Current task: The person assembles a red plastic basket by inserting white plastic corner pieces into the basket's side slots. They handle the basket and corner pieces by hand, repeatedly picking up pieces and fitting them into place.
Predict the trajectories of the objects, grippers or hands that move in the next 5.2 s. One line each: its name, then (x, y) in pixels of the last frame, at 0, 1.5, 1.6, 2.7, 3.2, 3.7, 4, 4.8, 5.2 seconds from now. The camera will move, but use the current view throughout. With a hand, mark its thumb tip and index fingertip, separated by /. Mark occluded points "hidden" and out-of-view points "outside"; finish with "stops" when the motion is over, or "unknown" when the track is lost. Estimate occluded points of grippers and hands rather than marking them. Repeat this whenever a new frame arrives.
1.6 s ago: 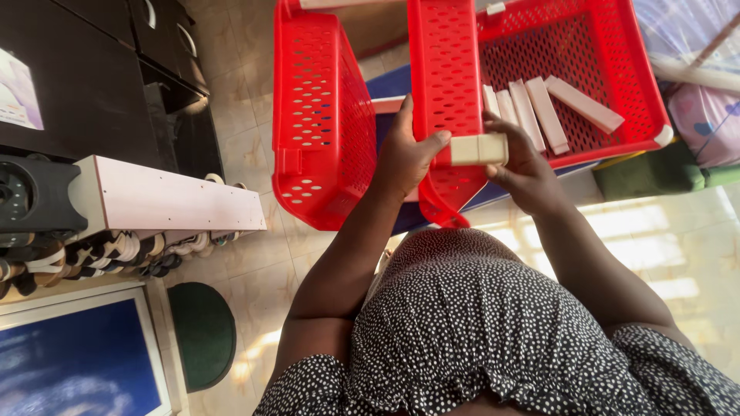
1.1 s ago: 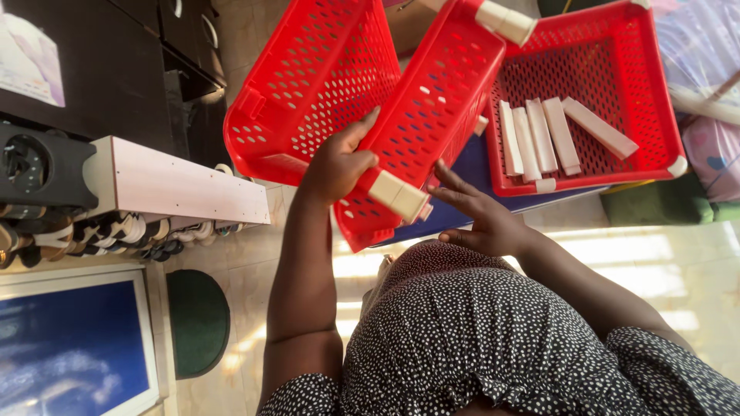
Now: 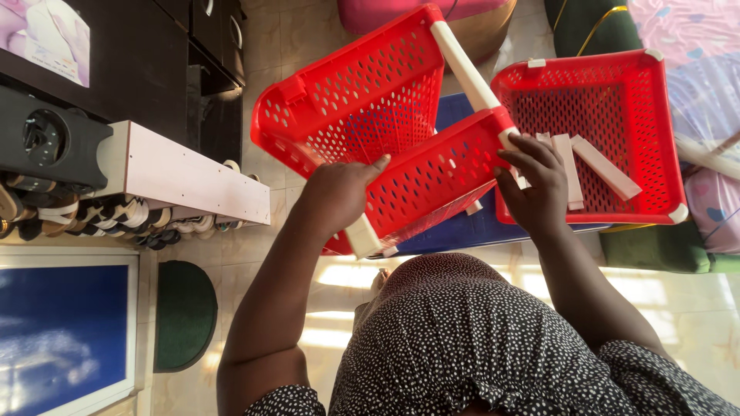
red two-tier plastic basket rack: (387, 156) (387, 120) (396, 127) (418, 136) stops
white plastic corner post: (465, 67) (474, 117) (480, 131) (480, 181) (481, 189) stops
left hand: (352, 184)/(387, 156) (460, 173)/(439, 164) (454, 189)/(435, 176) (449, 245)/(426, 200) (445, 245)/(423, 213) (440, 246)/(424, 215) (439, 248)/(424, 217) (442, 251)/(432, 213) (442, 250)/(435, 204)
right hand: (497, 169)/(500, 152) (467, 238)/(462, 207) (463, 231)/(461, 197) (455, 215)/(448, 197) (456, 208)/(452, 195) (457, 209)/(459, 201) (458, 210)/(461, 204) (463, 211)/(461, 201) (464, 209)/(462, 200)

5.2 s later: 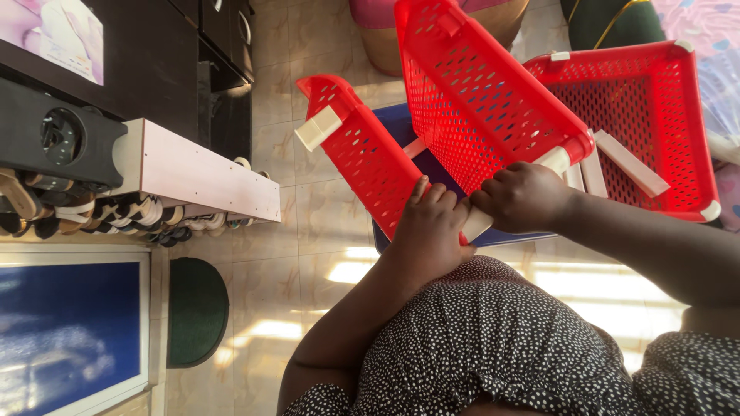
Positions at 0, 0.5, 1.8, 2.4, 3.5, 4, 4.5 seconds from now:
red two-tier plastic basket rack: (443, 136) (445, 136) (450, 133) (469, 125) (483, 128) (479, 135) (479, 138)
white plastic corner post: (517, 192) (517, 194) (510, 206) (497, 210) (485, 208) (450, 223) (451, 229)
white plastic corner post: (416, 147) (417, 147) (419, 150) (435, 144) (450, 144) (449, 146) (449, 151)
left hand: (471, 252)/(464, 205) (471, 252)/(468, 192) (469, 258)/(472, 202) (440, 242)/(467, 197) (521, 219)/(529, 179) (500, 237)/(510, 193) (507, 237)/(500, 224)
right hand: (494, 211)/(492, 201) (492, 207)/(483, 197) (545, 194)/(527, 157) (545, 201)/(541, 177) (574, 180)/(578, 151) (527, 216)/(512, 191) (528, 224)/(511, 196)

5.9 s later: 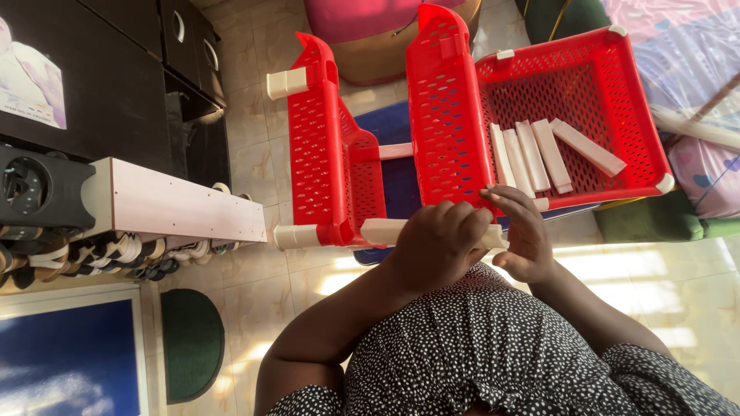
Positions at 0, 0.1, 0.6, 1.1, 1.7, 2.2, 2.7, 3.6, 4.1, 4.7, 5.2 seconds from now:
red two-tier plastic basket rack: (425, 136) (425, 136) (425, 136) (425, 136) (425, 136) (425, 136) (425, 136) (425, 136) (425, 136) (439, 133) (442, 138)
white plastic corner post: (434, 233) (441, 232) (434, 231) (532, 190) (611, 140) (563, 152) (555, 147) (530, 151) stops
left hand: (490, 248)/(485, 213) (489, 253)/(478, 217) (422, 252)/(395, 207) (536, 220)/(497, 148) (593, 209)/(573, 147) (553, 200)/(537, 184) (551, 209)/(536, 188) (557, 214)/(539, 187) (539, 269)/(553, 218) (385, 231)/(368, 220) (393, 204)/(354, 174)
right hand: (492, 263)/(489, 197) (492, 266)/(491, 197) (474, 254)/(477, 215) (535, 229)/(537, 200) (573, 204)/(566, 191) (550, 185)/(541, 190) (538, 176)/(533, 183) (536, 190)/(539, 175) (533, 189)/(522, 165) (522, 193)/(492, 170) (495, 172)/(479, 144)

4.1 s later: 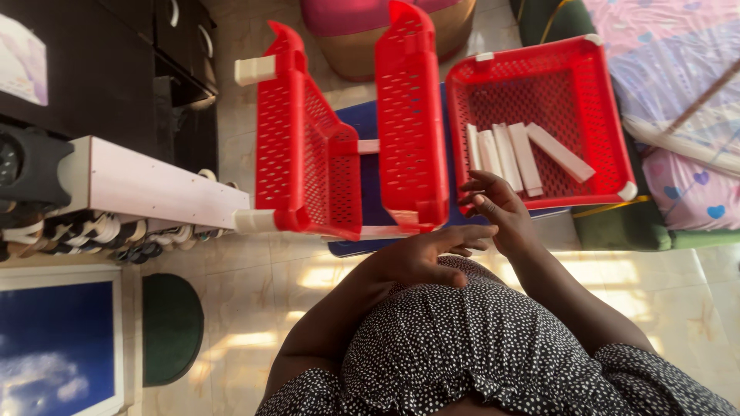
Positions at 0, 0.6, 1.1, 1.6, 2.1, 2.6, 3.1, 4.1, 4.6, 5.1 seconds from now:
red two-tier plastic basket rack: (391, 129) (393, 137) (394, 143) (392, 139) (391, 133) (376, 124) (385, 123) (419, 134) (411, 134) (413, 128)
white plastic corner post: (369, 147) (369, 147) (363, 153) (360, 152) (360, 118) (358, 66) (357, 20) (395, 45) (383, 45) (384, 39)
left hand: (463, 279)/(489, 229) (323, 234)/(305, 222) (335, 207)/(296, 175) (330, 173)/(294, 135) (318, 194)/(290, 160) (310, 201)/(274, 178) (343, 216)/(322, 189) (367, 263)/(354, 252) (327, 171)/(301, 145) (321, 178)/(297, 138)
right hand: (479, 198)/(472, 174) (462, 202)/(441, 177) (436, 180)/(426, 151) (426, 146)/(411, 129) (424, 187)/(418, 140) (414, 209)/(404, 150) (420, 217)/(411, 181) (457, 221)/(441, 202) (426, 147)/(436, 119) (415, 156)/(414, 126)

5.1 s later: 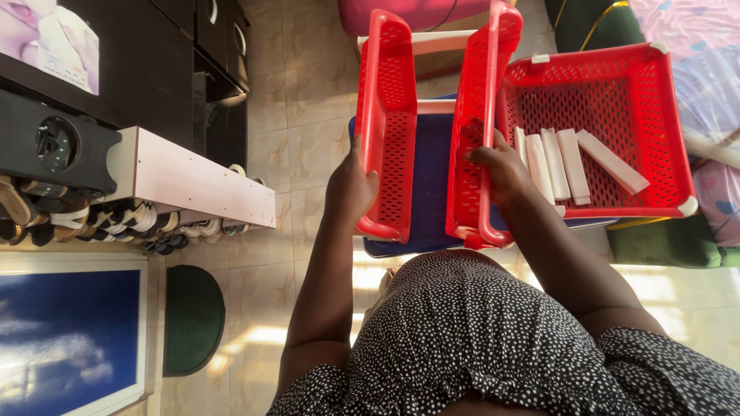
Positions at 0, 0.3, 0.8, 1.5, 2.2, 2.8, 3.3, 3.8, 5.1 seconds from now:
red two-tier plastic basket rack: (465, 129) (461, 117) (452, 105) (455, 120) (449, 120) (440, 116) (440, 116) (437, 117) (446, 118)
white plastic corner post: (443, 40) (441, 12) (431, 12) (461, 165) (461, 162) (456, 159) (461, 163) (461, 162) (456, 169)
left hand: (374, 174)/(354, 133) (373, 173)/(355, 144) (374, 172)/(356, 160) (427, 215)/(409, 168) (420, 210)/(412, 169) (418, 203)/(409, 153) (421, 206)/(407, 152) (409, 195)/(405, 153) (400, 200)/(396, 155)
right hand: (471, 156)/(470, 127) (477, 174)/(474, 130) (465, 195)/(470, 151) (469, 236)/(473, 210) (535, 149)/(543, 123) (439, 184)/(424, 154) (424, 181)/(431, 166) (436, 179)/(428, 166) (434, 188)/(430, 166)

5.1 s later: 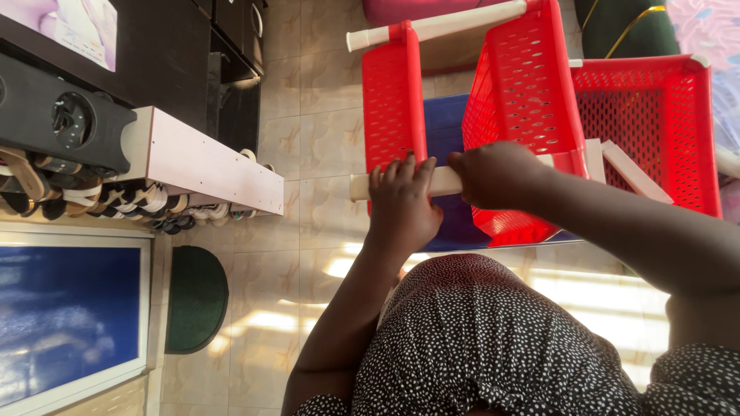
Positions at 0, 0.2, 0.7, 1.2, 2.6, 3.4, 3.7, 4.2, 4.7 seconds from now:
red two-tier plastic basket rack: (486, 121) (485, 122) (480, 124) (490, 112) (503, 112) (498, 121) stops
white plastic corner post: (491, 176) (489, 175) (492, 177) (478, 180) (484, 173) (487, 176) (543, 186) (539, 186) (650, 150)
left hand: (431, 205)/(430, 158) (428, 204)/(424, 158) (422, 202)/(409, 137) (431, 207)/(426, 169) (501, 173)/(503, 165) (501, 179)/(502, 167) (543, 210)/(546, 174) (589, 226)/(585, 174) (647, 245)/(635, 183)
right hand: (466, 194)/(463, 170) (463, 197)/(464, 167) (474, 190)/(471, 174) (490, 183)/(488, 128) (551, 195)/(570, 146) (569, 192)/(589, 132) (558, 183)/(597, 136) (555, 251)/(574, 199) (624, 196)/(618, 189)

